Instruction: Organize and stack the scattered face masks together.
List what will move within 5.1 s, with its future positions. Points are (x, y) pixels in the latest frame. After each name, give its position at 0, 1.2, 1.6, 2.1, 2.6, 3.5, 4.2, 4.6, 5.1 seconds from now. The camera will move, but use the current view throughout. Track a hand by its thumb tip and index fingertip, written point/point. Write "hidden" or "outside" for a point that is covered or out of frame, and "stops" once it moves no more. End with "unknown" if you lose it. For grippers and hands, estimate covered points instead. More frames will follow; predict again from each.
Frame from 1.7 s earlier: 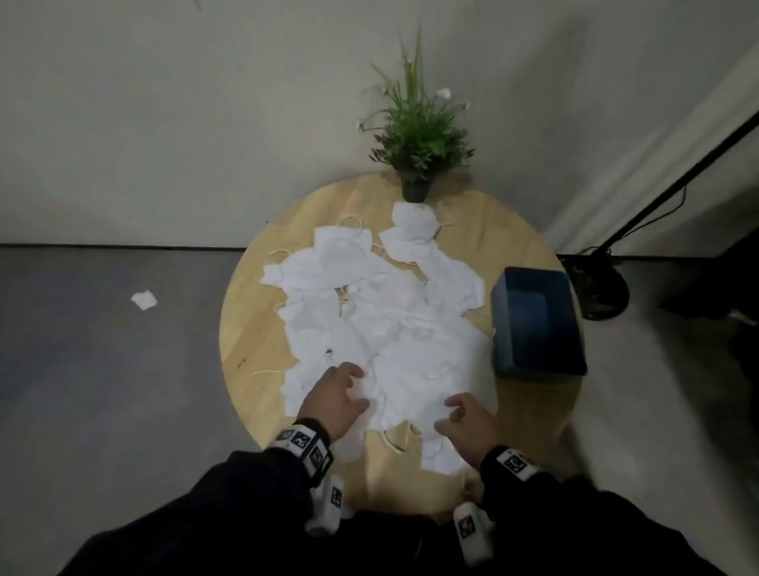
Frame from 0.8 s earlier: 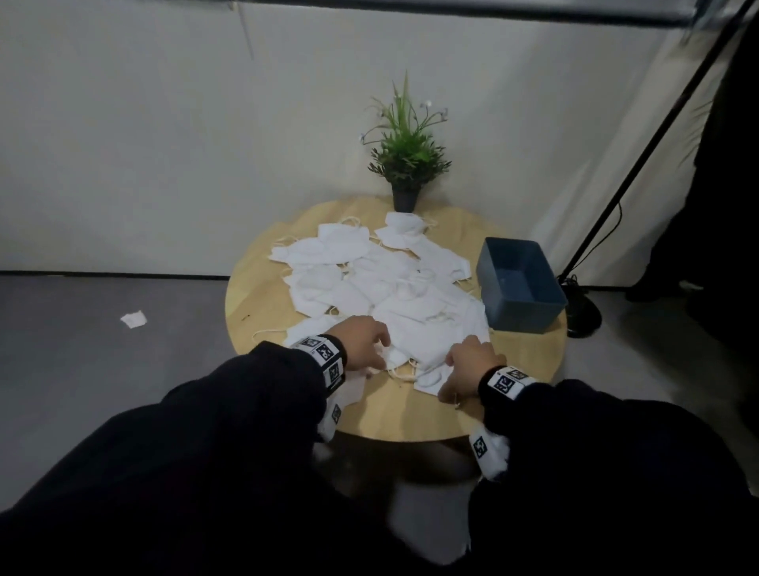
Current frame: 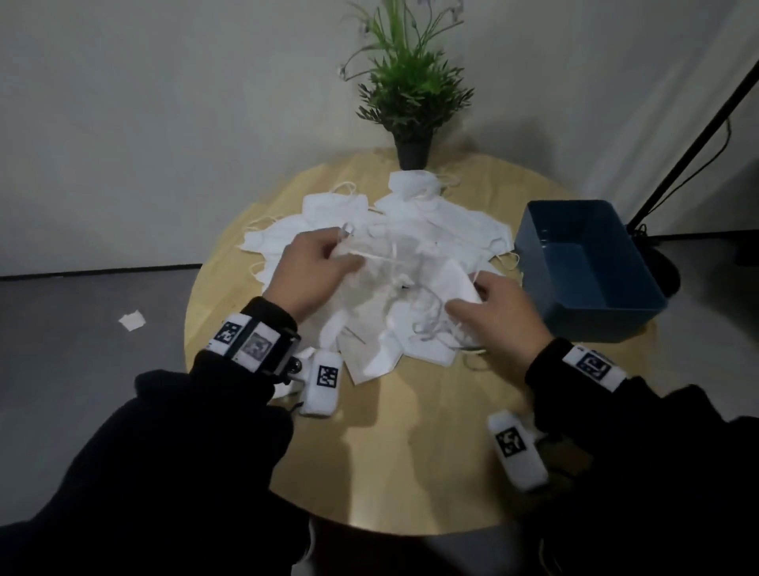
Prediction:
white folded face mask: (370, 271) (385, 273) (353, 272) (328, 234) (415, 276) (413, 334) (399, 450) (404, 441) (403, 440)
white folded face mask: (448, 291) (461, 237) (426, 291) (423, 290) (455, 296) hidden hidden hidden hidden
white pleated surgical mask: hidden (455, 379) (455, 379) (455, 379) (455, 379) (455, 379) (455, 379) (484, 416) (495, 417)
left hand: (358, 259)/(358, 264) (357, 277)/(358, 269) (338, 260)/(324, 239) (327, 256)/(302, 239) (386, 293)/(394, 277) (363, 310)/(397, 282) (366, 398)/(418, 394) (371, 391)/(412, 383) (369, 347)/(357, 339)
right hand: (446, 304)/(455, 306) (473, 262)/(471, 251) (466, 303)/(440, 282) (447, 296)/(465, 264) (438, 312)/(429, 273) (450, 286)/(444, 301) (440, 386)/(431, 373) (466, 369)/(466, 351) (441, 370)/(427, 344)

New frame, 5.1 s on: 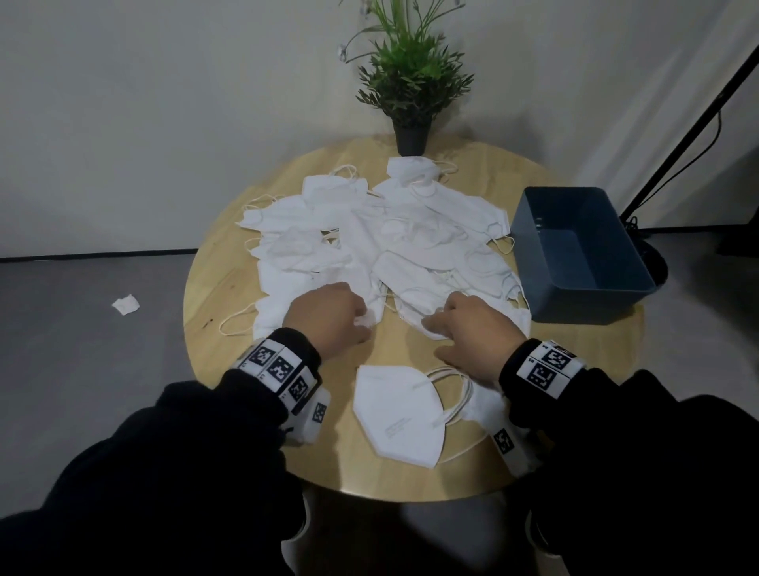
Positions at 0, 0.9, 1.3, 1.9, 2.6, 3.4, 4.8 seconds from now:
white folded face mask: (350, 297) (360, 253) (383, 280) (412, 287) (392, 296) (403, 406) (414, 330)
white folded face mask: (427, 309) (450, 277) (447, 285) (433, 280) hidden hidden hidden
left hand: (367, 326)/(356, 319) (334, 242)/(337, 250) (363, 253)/(382, 250) (401, 264)/(404, 262) (365, 274)/(377, 275) (367, 405)/(366, 374) (390, 336)/(389, 310)
right hand: (437, 349)/(424, 325) (483, 256)/(480, 272) (452, 267)/(463, 273) (426, 298)/(412, 261) (415, 306)/(408, 295) (456, 370)/(448, 358) (458, 271)/(461, 272)

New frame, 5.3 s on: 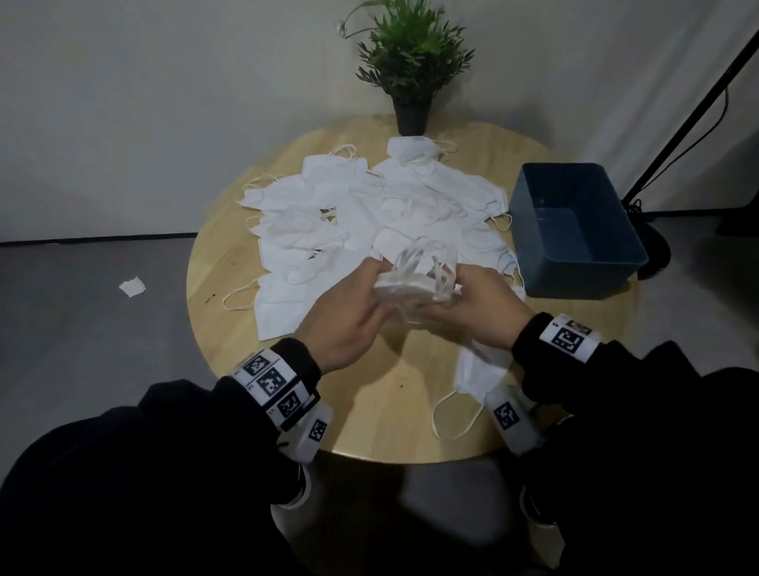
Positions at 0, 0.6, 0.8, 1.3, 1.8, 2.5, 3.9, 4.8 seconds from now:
white folded face mask: (415, 285) (411, 301) (411, 301) (410, 308) (406, 315) (418, 302) (403, 318) (396, 359)
left hand: (391, 304)/(388, 280) (390, 310)/(390, 292) (384, 314)/(389, 302) (383, 312)/(394, 292) (385, 312)/(398, 298) (384, 308)/(397, 286) (371, 325)/(387, 312) (362, 324)/(403, 309)
right hand: (413, 312)/(424, 298) (401, 310)/(416, 322) (402, 311)/(434, 327) (406, 305)/(426, 318) (404, 305)/(426, 316) (443, 263)/(459, 268) (420, 328)/(427, 342) (462, 342)/(461, 324)

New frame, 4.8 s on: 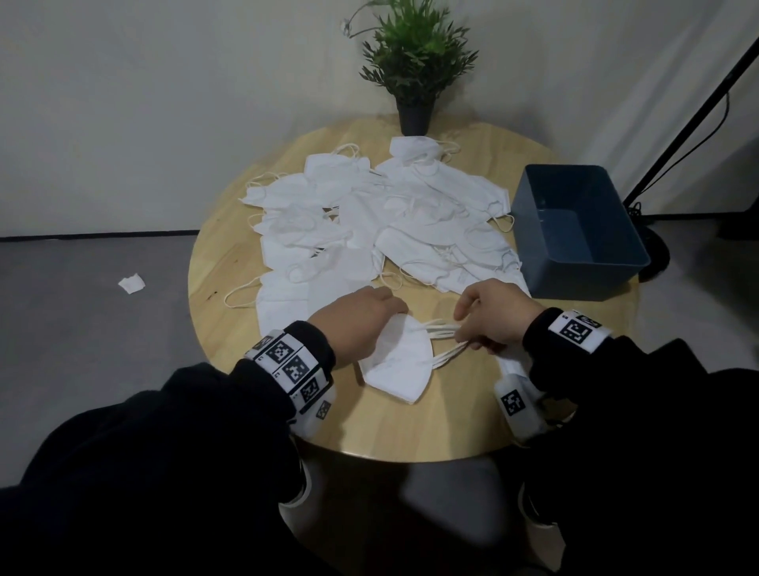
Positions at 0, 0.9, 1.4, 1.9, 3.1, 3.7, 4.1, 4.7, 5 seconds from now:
white folded face mask: hidden hidden hidden (460, 210) (491, 184) (504, 163) (468, 200) (457, 217) (465, 226)
white folded face mask: hidden hidden hidden hidden hidden hidden hidden (370, 213) (332, 196)
bunch of white face masks: (395, 220) (395, 220) (391, 219) (393, 207) (411, 210) (407, 140) (367, 232) (375, 246) (375, 246)
left hand: (365, 323)/(405, 308) (317, 293)/(342, 256) (374, 293)/(362, 221) (328, 220)/(341, 195) (370, 265)/(428, 207) (377, 162)/(385, 144) (321, 221)/(317, 204) (361, 244)/(352, 189) (309, 182)/(315, 176)
right hand: (464, 341)/(463, 323) (436, 287)/(455, 232) (446, 270)/(444, 226) (468, 218)/(464, 215) (506, 201)/(520, 159) (525, 181)/(549, 139) (490, 194)/(494, 189) (479, 183)/(477, 198) (478, 203)/(494, 233)

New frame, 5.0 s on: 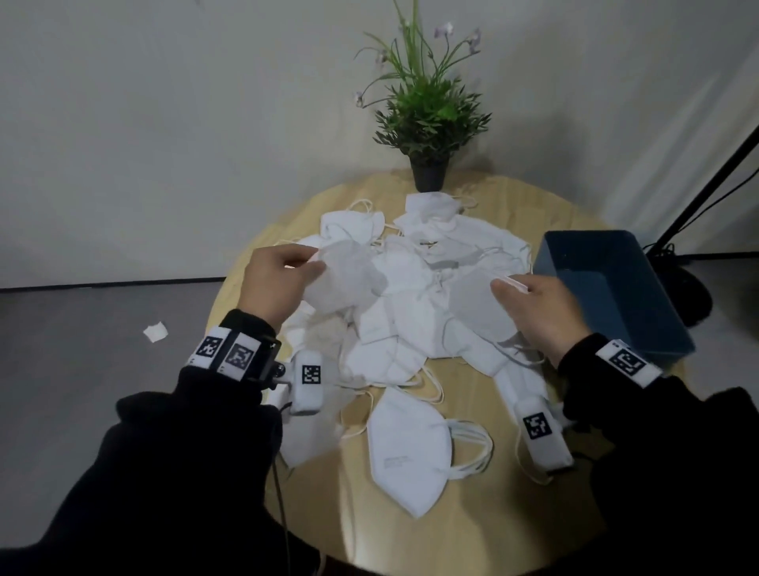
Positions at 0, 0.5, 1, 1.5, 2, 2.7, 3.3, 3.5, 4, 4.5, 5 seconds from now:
white folded face mask: (484, 304) (463, 361) (463, 316) (477, 282) (455, 294) hidden hidden hidden hidden hidden hidden
white folded face mask: (344, 277) (425, 331) (420, 300) (413, 271) (433, 283) (408, 337) (405, 359) (405, 380) (405, 447) stops
left hand: (320, 264)/(327, 258) (391, 311)/(379, 300) (384, 328)/(406, 287) (385, 284)/(371, 265) (442, 318)/(415, 323) (390, 302)/(403, 305) (381, 340)/(393, 313) (367, 355)/(397, 325) (372, 404)/(407, 386) (381, 406)/(416, 395) (366, 406)/(408, 371)
right hand: (497, 282)/(515, 312) (478, 340)/(459, 338) (472, 315)/(461, 305) (473, 316)/(474, 286) (454, 313)/(442, 279) (438, 329)/(469, 261) (477, 315)/(504, 333) (454, 380)/(451, 363) (442, 433)/(459, 450) (474, 436)/(470, 419) (445, 453)/(439, 396)

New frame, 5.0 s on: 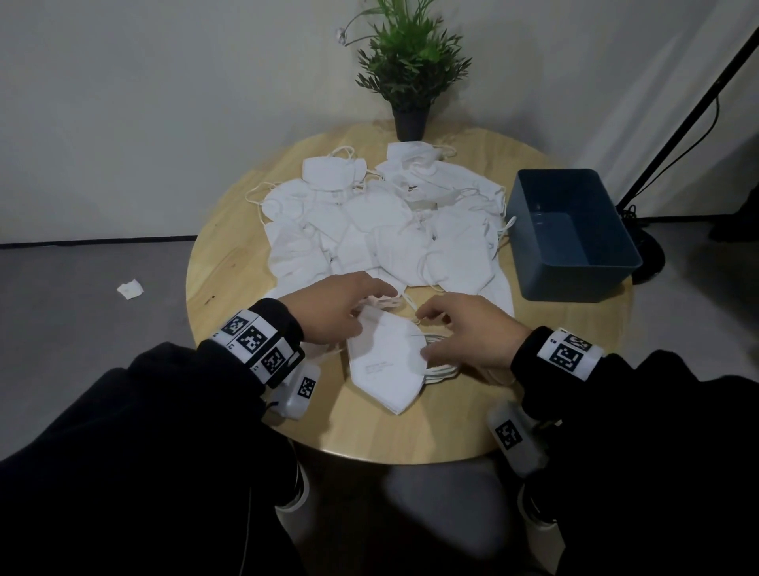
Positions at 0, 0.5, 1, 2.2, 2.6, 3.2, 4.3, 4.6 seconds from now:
white folded face mask: (388, 359) (393, 361) (394, 358) (417, 337) (412, 338) (415, 332) (413, 341) (413, 338)
left hand: (349, 323)/(389, 293) (365, 343)/(393, 311) (328, 309)/(360, 280) (374, 358)/(370, 326) (365, 355)/(356, 332) (367, 348)/(350, 336) (391, 330)/(406, 328) (403, 306)/(404, 302)
right hand: (423, 357)/(417, 312) (413, 392)/(398, 312) (432, 385)/(418, 297) (450, 373)/(453, 339) (446, 360)/(446, 340) (449, 347)/(467, 344) (422, 348)/(415, 320) (424, 297)/(430, 300)

